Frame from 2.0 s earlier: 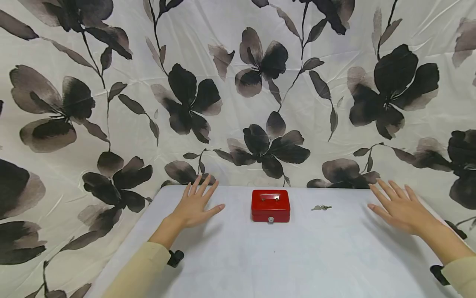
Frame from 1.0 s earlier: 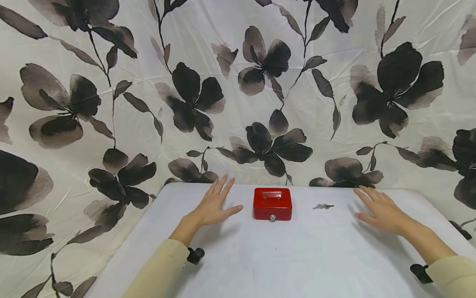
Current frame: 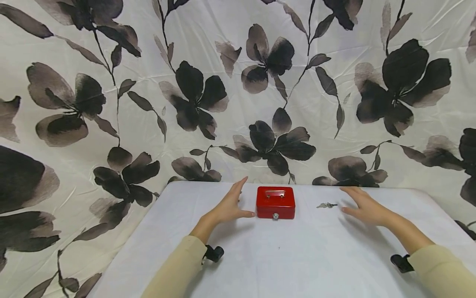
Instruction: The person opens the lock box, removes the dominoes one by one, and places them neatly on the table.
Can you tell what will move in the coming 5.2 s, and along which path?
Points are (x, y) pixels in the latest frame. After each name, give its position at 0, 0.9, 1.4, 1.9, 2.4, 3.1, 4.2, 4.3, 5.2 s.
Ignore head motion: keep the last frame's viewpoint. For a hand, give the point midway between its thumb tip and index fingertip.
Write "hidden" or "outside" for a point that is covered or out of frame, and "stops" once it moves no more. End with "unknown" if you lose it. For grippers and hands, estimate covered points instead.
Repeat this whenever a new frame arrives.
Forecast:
left hand: (245, 194) (253, 196) (255, 198) (255, 198) (255, 199) stops
right hand: (330, 197) (322, 200) (319, 202) (318, 203) (317, 205) stops

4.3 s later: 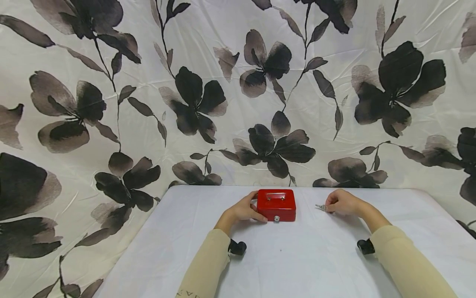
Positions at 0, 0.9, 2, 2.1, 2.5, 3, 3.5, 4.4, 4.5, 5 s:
small silver keys on a ring: (323, 208) (326, 209) (320, 212) (318, 213) (311, 215) (305, 218) (295, 219) (287, 219) stops
right hand: (318, 208) (320, 208) (312, 212) (311, 212) (305, 215) (298, 217) (287, 219) (281, 218) stops

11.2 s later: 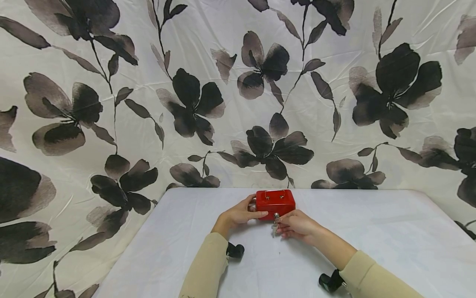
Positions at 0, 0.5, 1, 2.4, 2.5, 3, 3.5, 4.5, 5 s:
right hand: (269, 222) (269, 222) (273, 222) (283, 207) (281, 205) (279, 201) stops

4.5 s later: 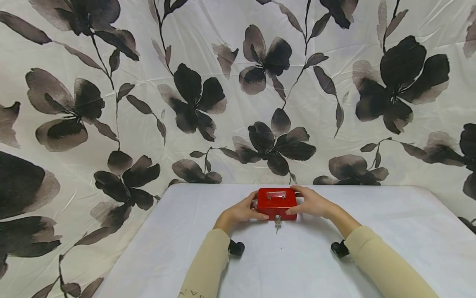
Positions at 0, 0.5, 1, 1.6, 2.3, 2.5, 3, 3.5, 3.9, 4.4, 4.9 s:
right hand: (281, 197) (280, 197) (280, 195) (280, 194) (280, 193) (280, 192) (281, 190) (281, 187) (280, 185) (280, 182) (280, 179)

